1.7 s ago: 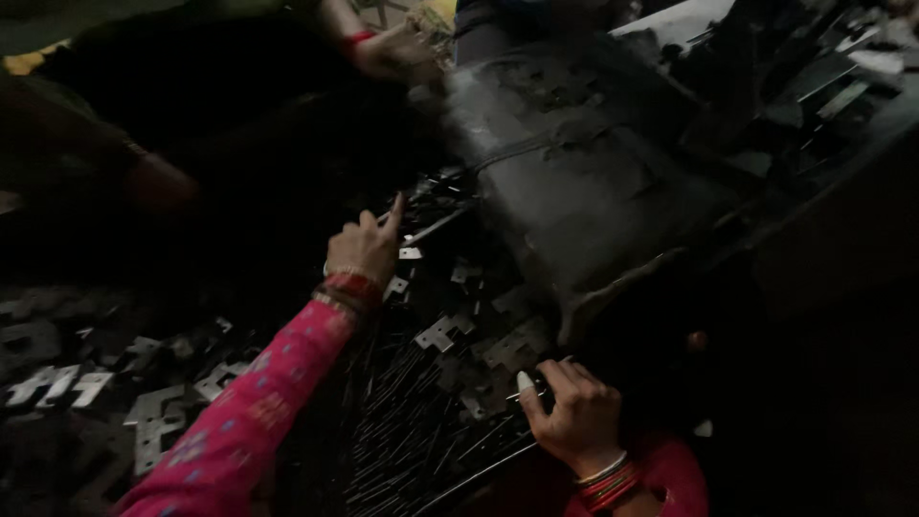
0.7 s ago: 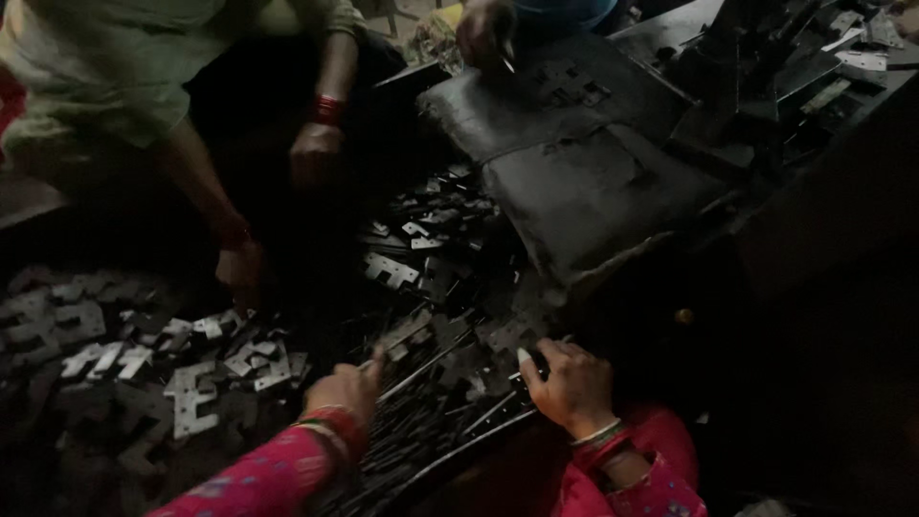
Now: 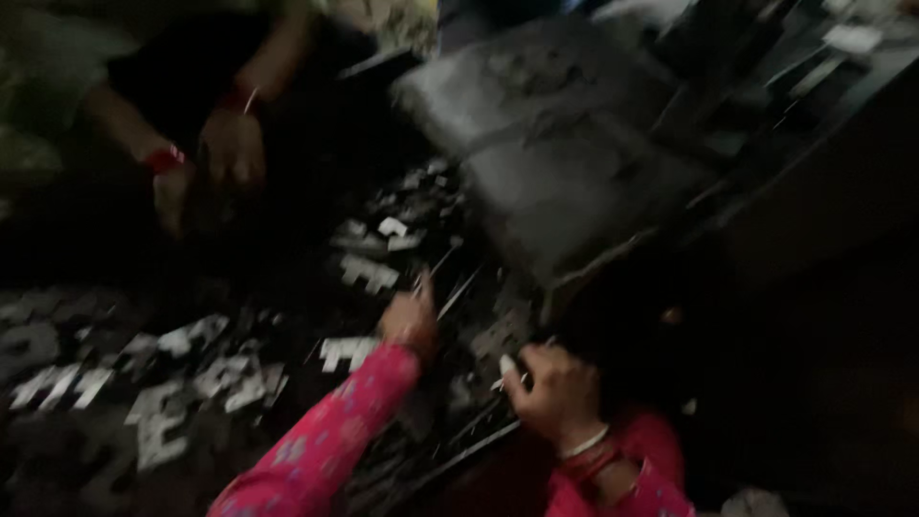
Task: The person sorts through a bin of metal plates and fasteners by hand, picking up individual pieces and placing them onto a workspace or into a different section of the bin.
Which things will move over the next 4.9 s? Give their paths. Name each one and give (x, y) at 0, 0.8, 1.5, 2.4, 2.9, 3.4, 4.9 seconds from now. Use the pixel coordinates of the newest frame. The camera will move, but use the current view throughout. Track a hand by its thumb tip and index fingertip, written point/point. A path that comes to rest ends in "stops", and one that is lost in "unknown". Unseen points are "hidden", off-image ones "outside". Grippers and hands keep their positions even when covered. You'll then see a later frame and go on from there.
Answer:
U-shaped metal rod: (442, 287) (414, 348) (276, 464) (344, 310) (296, 387) (323, 327) (184, 339)
left hand: (416, 313)/(421, 268) (408, 385)/(410, 360) outside/(254, 459) (327, 306)/(378, 282) (241, 419)/(280, 362) (290, 371)/(299, 309) (122, 379)/(147, 329)
right hand: (511, 357)/(532, 363) (505, 359)/(525, 357) (503, 365)/(523, 360) (505, 368)/(523, 364) stops

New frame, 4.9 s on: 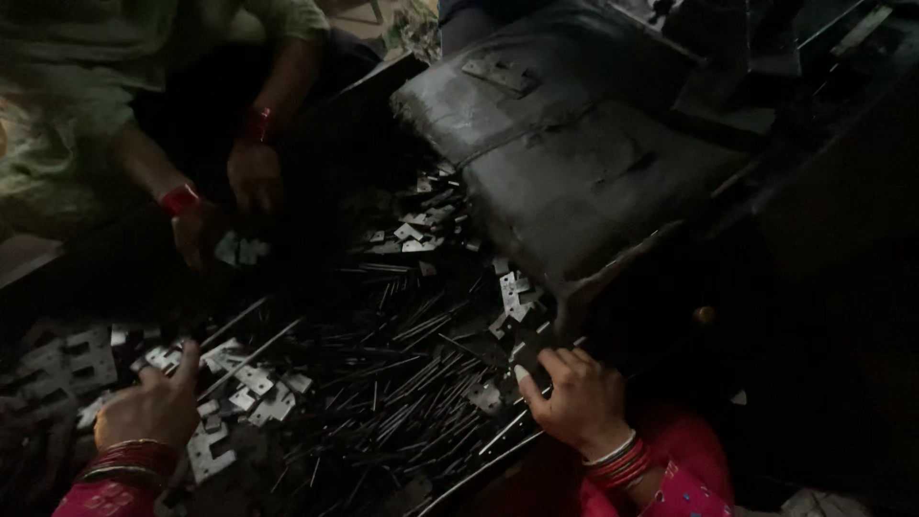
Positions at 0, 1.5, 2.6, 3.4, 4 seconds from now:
U-shaped metal rod: (223, 352) (461, 419) (323, 342) (425, 306) (405, 271)
left hand: (170, 392)/(190, 344) (421, 453)/(436, 432) (283, 342)/(317, 304) outside outside
right hand: (520, 373)/(543, 374) (526, 374)/(549, 351) (525, 365)/(549, 347) (415, 328)/(436, 286) (387, 290)/(426, 264)

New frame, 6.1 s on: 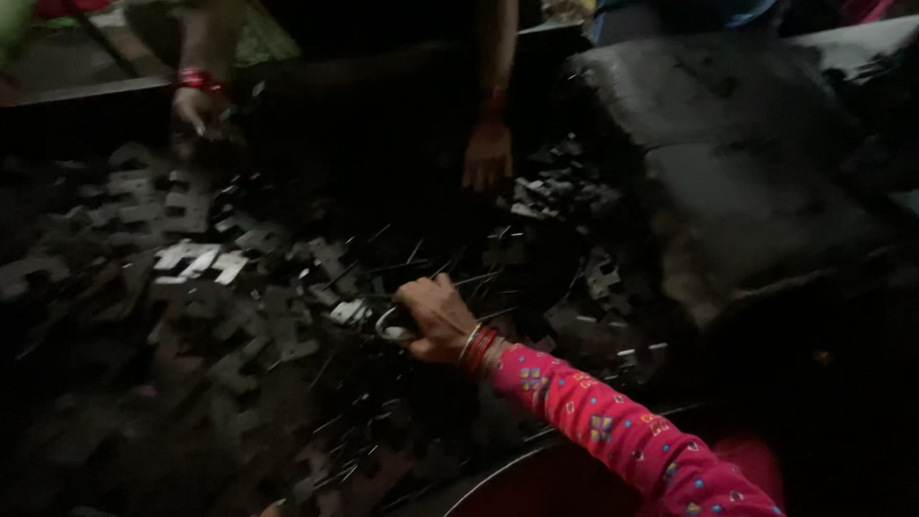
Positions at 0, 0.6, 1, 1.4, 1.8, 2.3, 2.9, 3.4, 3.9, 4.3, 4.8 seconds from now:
U-shaped metal rod: (431, 309) (269, 313) (418, 285) (406, 282) (484, 284) (526, 253) (514, 268) (425, 344) (532, 297) (423, 330) (486, 270)
left hand: (325, 514)/(305, 489) (299, 509)/(273, 493) (327, 494)/(306, 455) (378, 425)/(374, 407) (368, 395)/(336, 374) (366, 496)/(360, 459) (379, 492)/(372, 450) (382, 470)/(372, 454) (385, 477)/(383, 464) (378, 477)/(380, 460) (378, 477)/(391, 461)
right hand: (395, 333)/(401, 304) (246, 323)/(270, 297) (390, 289)/(416, 280) (363, 309)/(391, 305) (442, 276)/(468, 281) (522, 267)/(529, 243) (443, 273)/(444, 269) (408, 369)/(408, 322) (494, 312)/(513, 296) (377, 362)/(375, 334) (465, 270)/(501, 263)

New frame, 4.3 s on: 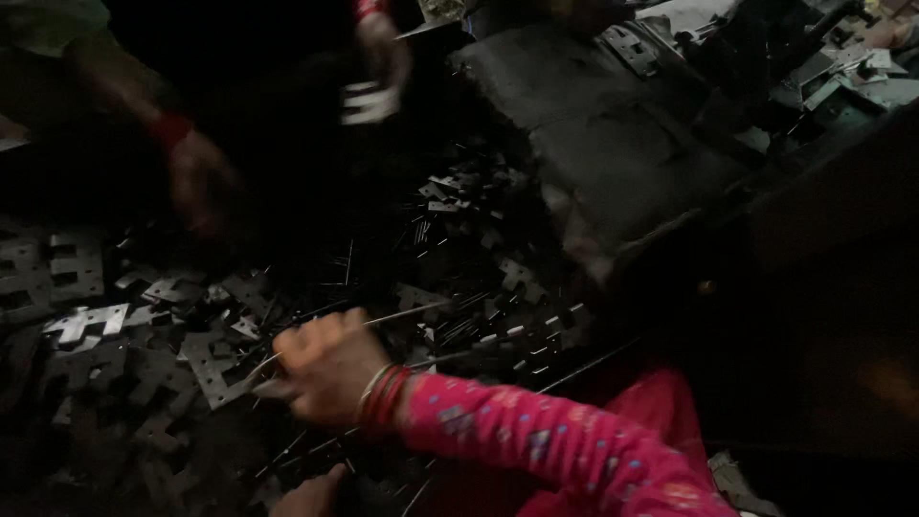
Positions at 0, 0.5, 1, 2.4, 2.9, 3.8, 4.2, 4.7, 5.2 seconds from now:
U-shaped metal rod: (352, 345) (414, 277) (305, 310) (350, 377) (118, 472) (163, 507) (316, 426) (308, 376) outside
left hand: (343, 502)/(344, 484) (343, 502)/(355, 483) (340, 507)/(339, 490) (310, 416)/(336, 405) (117, 482)/(136, 453) outside outside outside/(164, 507) outside
right hand: (309, 385)/(303, 358) (393, 280)/(428, 268) (261, 328)/(280, 297) (293, 400)/(294, 375) (220, 507)/(189, 437) (247, 454)/(174, 452) (397, 393)/(347, 374) (369, 403)/(345, 353) outside/(170, 451)

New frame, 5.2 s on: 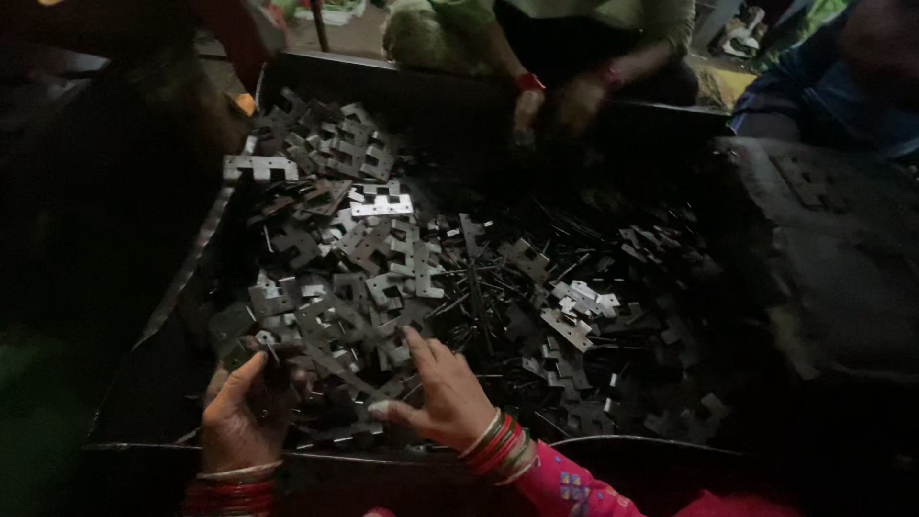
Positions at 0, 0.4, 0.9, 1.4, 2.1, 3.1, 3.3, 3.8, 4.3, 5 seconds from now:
U-shaped metal rod: (352, 366) (369, 338) stops
notched metal hinge plate: (241, 337) (347, 302) (428, 327) (406, 345) (420, 357) (887, 288) (885, 278) (885, 278) (885, 278) hidden
notched metal hinge plate: hidden (524, 312) (558, 303) (485, 320) (439, 372) (909, 297) (906, 285) (906, 285) (906, 285) hidden
notched metal hinge plate: hidden hidden hidden hidden hidden hidden (418, 383) (357, 350) (373, 334) (411, 295)
left hand: (252, 357)/(264, 343) (375, 298)/(376, 290) (437, 354)/(426, 343) (418, 326)/(427, 330) (413, 324)/(449, 320) (421, 427)/(409, 401) (427, 406)/(410, 372) (349, 356)/(363, 342) (362, 305)/(394, 304) (438, 298)/(422, 295)
right hand: (380, 410)/(411, 330) (513, 320)/(528, 303) (547, 305)/(548, 299) (502, 345)/(504, 321) (469, 377)/(478, 346) (863, 300)/outside (736, 305)/(763, 298) (508, 410)/(514, 406) (578, 357)/(591, 327) (598, 339)/(608, 341)

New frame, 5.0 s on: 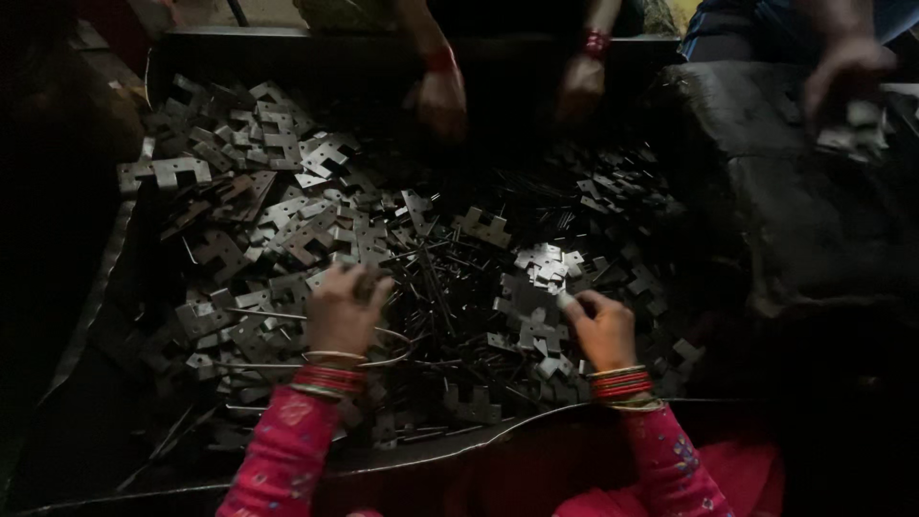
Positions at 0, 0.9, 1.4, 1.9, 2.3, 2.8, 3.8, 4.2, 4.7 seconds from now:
U-shaped metal rod: (319, 342) (319, 342) (312, 342) (178, 338) (171, 362) (193, 351) stops
notched metal hinge plate: (359, 284) (390, 336) (465, 329) (473, 326) (471, 328) (721, 201) hidden hidden hidden
notched metal hinge plate: (528, 302) (414, 364) (478, 330) (486, 325) (484, 329) (733, 210) hidden hidden hidden
notched metal hinge plate: hidden hidden hidden hidden hidden hidden (395, 304) (460, 336) (345, 306)
notched metal hinge plate: hidden hidden hidden hidden hidden hidden hidden (562, 297) (536, 308)
left hand: (389, 283)/(372, 283) (379, 314)/(422, 313) (345, 360)/(345, 351) (222, 322)/(219, 315) (166, 378)/(172, 360) (260, 385)/(218, 341) (413, 314)/(396, 306) (454, 325)/(454, 315) (354, 277)/(370, 279)
right hand: (563, 297)/(574, 297) (444, 360)/(448, 339) (487, 336)/(485, 320) (496, 333)/(493, 321) (495, 333)/(491, 323) (751, 219)/(767, 208) (504, 315)/(512, 291) (550, 299)/(549, 277) (552, 287)/(556, 276)

